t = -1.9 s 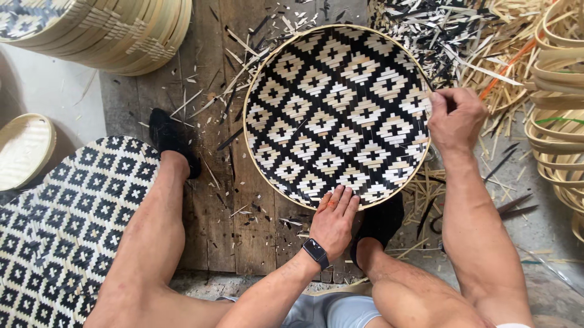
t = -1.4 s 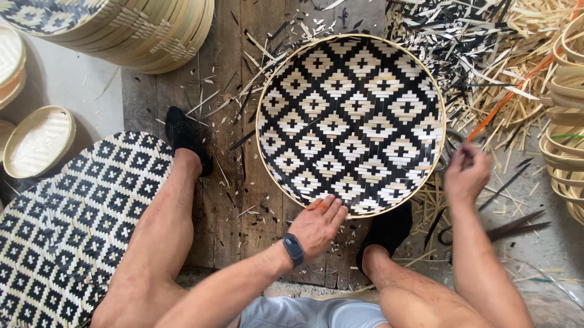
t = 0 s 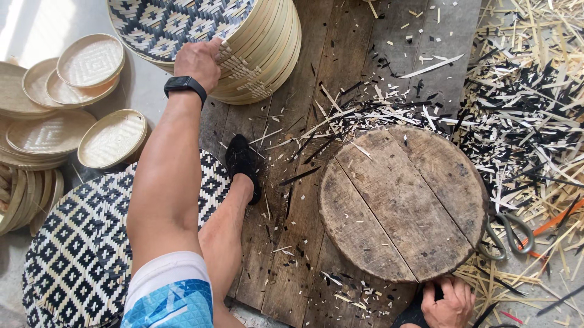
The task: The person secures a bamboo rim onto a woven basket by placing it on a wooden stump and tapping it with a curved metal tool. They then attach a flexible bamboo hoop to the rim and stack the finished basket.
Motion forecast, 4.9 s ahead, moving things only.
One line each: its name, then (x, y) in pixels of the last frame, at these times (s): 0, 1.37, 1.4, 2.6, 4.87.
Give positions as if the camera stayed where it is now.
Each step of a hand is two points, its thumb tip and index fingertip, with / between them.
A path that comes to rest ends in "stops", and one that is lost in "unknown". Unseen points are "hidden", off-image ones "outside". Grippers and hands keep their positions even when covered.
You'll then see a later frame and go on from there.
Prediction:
black-and-white woven basket with bamboo rim: (178, 18) (188, 83) stops
round black-and-white woven mat: (132, 228) (129, 218) (153, 218) (382, 197) (404, 227)
left hand: (208, 57)/(219, 43) (122, 264)/(131, 251) (141, 270)/(150, 256) (300, 201)/(294, 196) (399, 200)/(389, 158)
right hand: (429, 283)/(437, 277) (408, 270)/(403, 283) (410, 267)/(404, 280) (455, 215)/(470, 221) unknown

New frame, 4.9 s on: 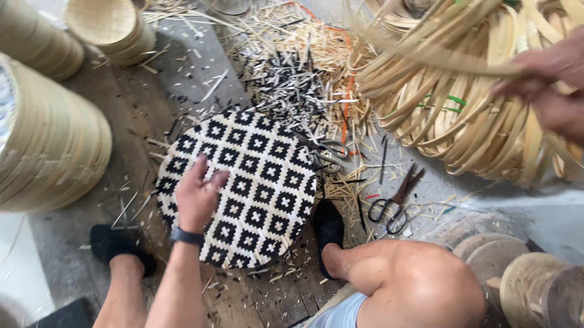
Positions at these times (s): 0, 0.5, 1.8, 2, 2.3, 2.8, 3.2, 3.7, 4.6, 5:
bamboo hoop: (447, 50) (241, 155) (284, 272) (285, 269) (278, 252) (203, 180) (289, 236) (291, 257) (200, 183) (250, 233)
left hand: (222, 175)/(203, 156) (110, 186)/(136, 182) (154, 247)/(192, 271) (156, 244)/(198, 267) (174, 243)/(195, 260) (105, 262)/(129, 274) (177, 236)/(197, 244) (190, 252)/(204, 270) (95, 257)/(118, 267) (135, 251)/(153, 265)
right hand: (482, 105)/(486, 90) (334, 194)/(320, 160) (186, 270)/(216, 239) (189, 267)/(216, 236) (204, 212)/(245, 192) (278, 103)/(274, 108) (219, 177)/(242, 156) (194, 261)/(226, 221) (292, 110)/(279, 126) (263, 129)/(287, 142)

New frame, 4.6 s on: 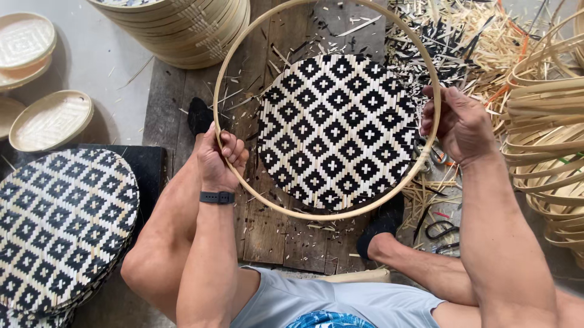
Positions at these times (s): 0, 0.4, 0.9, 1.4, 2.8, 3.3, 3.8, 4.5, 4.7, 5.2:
round black-and-white woven mat: (338, 132) (338, 132) (338, 132) (338, 132) (331, 139) (330, 137) (329, 139) (325, 139) (340, 135) (341, 134)
bamboo hoop: (327, 108) (339, 176) (330, 80) (331, 86) (331, 135) (331, 136) (330, 136) (326, 141) (340, 136) (339, 136)
left hand: (210, 124)/(224, 141) (238, 138)/(245, 157) (212, 122)/(229, 123) (221, 103)/(239, 103) (262, 144)/(257, 128) (264, 143)/(258, 133) (264, 146)/(260, 137) (287, 108)/(277, 95) (338, 80)/(336, 65) (349, 70)/(342, 69)
right hand: (454, 83)/(426, 94) (408, 89)/(423, 113) (461, 76)/(432, 82) (339, 180)/(334, 163) (397, 146)/(400, 139) (396, 145)/(398, 143) (394, 146)/(396, 144) (378, 153)/(391, 134) (347, 208)/(341, 160) (337, 186)/(336, 167)

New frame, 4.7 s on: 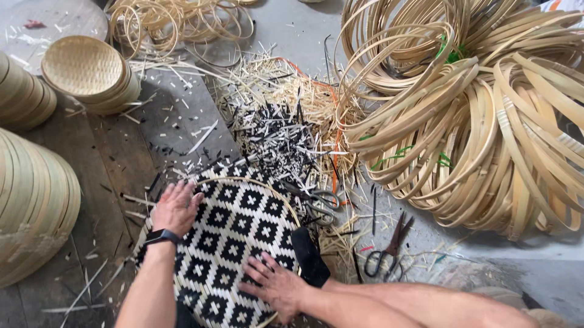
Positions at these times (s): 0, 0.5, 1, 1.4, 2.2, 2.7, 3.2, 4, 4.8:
round black-and-white woven mat: (228, 251) (231, 245) (231, 240) (231, 241) (231, 238) (235, 236) (236, 248) (233, 257) (228, 257)
bamboo hoop: (228, 253) (230, 250) (229, 243) (231, 245) (232, 242) (235, 239) (236, 251) (234, 261) (234, 260)
left hand: (199, 197)/(190, 183) (205, 182)/(199, 182) (204, 177)/(199, 177) (206, 178)/(199, 179) (205, 178)/(202, 185) (206, 178)/(204, 184) (210, 186)/(204, 190) (212, 184)/(203, 201) (172, 205)/(160, 199)
right hand: (273, 327)/(240, 280) (254, 303)/(243, 285) (243, 297)/(243, 281) (229, 302)/(229, 286) (225, 176)/(228, 174) (269, 172)/(276, 180) (277, 188)/(279, 192) (287, 201)/(294, 214) (177, 197)/(190, 205)

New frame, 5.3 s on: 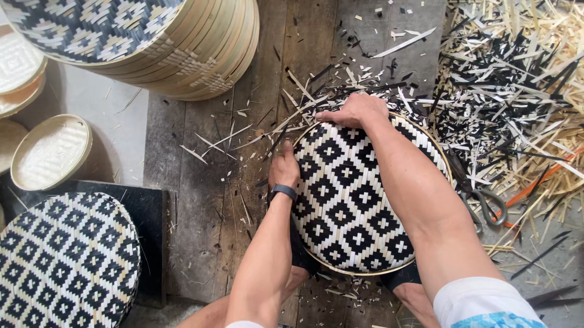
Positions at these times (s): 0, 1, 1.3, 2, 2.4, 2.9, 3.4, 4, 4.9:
round black-and-white woven mat: (367, 191) (357, 174) (361, 167) (370, 176) (370, 165) (360, 186) (396, 167) (366, 267) (351, 264)
bamboo hoop: (367, 193) (357, 174) (361, 167) (370, 176) (370, 165) (360, 186) (401, 141) (374, 195) (371, 197)
left hand: (286, 140)/(288, 158) (302, 239)/(320, 240) (306, 229)/(322, 229) (305, 226)/(320, 229) (289, 189)/(295, 191) (274, 169)/(283, 185) (253, 153)/(274, 145) (323, 181)/(293, 174) (356, 204)/(313, 187)
right hand: (317, 118)/(353, 119) (421, 239)/(398, 234) (418, 235)/(403, 220) (394, 252)/(382, 234) (569, 178)/(553, 184) (451, 178)/(431, 191) (570, 174)/(519, 165) (424, 185)/(447, 166) (438, 178)/(446, 167)

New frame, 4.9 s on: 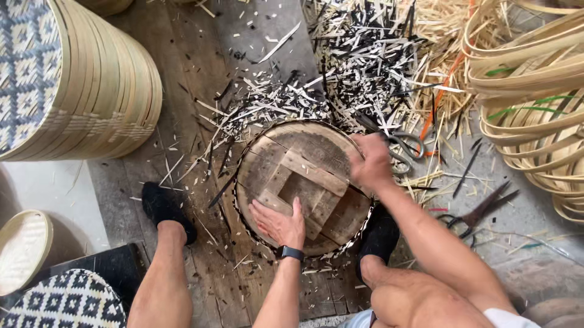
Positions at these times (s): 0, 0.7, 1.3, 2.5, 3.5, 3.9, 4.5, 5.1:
round black-and-white woven mat: (306, 255) (293, 265) (292, 264) (296, 265) (302, 263) (299, 267) (300, 271) (305, 269)
bamboo hoop: (304, 189) (293, 195) (290, 193) (293, 195) (293, 193) (290, 195) (291, 201) (294, 199)
round wooden mold block: (304, 189) (293, 195) (290, 193) (293, 195) (293, 193) (290, 195) (291, 201) (294, 199)
metal shears with curved gray handles: (394, 144) (399, 186) (373, 169) (369, 165) (354, 150) (393, 167) (379, 178) (346, 147)
left hand: (296, 200)/(252, 200) (276, 197)/(248, 174) (275, 196)/(248, 173) (276, 191)/(264, 160) (284, 212)/(243, 208) (274, 211)/(239, 194) (272, 207)/(246, 179) (274, 207)/(248, 177)
right hand: (350, 150)/(354, 138) (389, 197)/(404, 192) (377, 179)/(396, 173) (369, 167)/(384, 161) (360, 162)/(378, 152) (390, 176)/(405, 167) (381, 179)/(397, 173) (358, 153)/(371, 144)

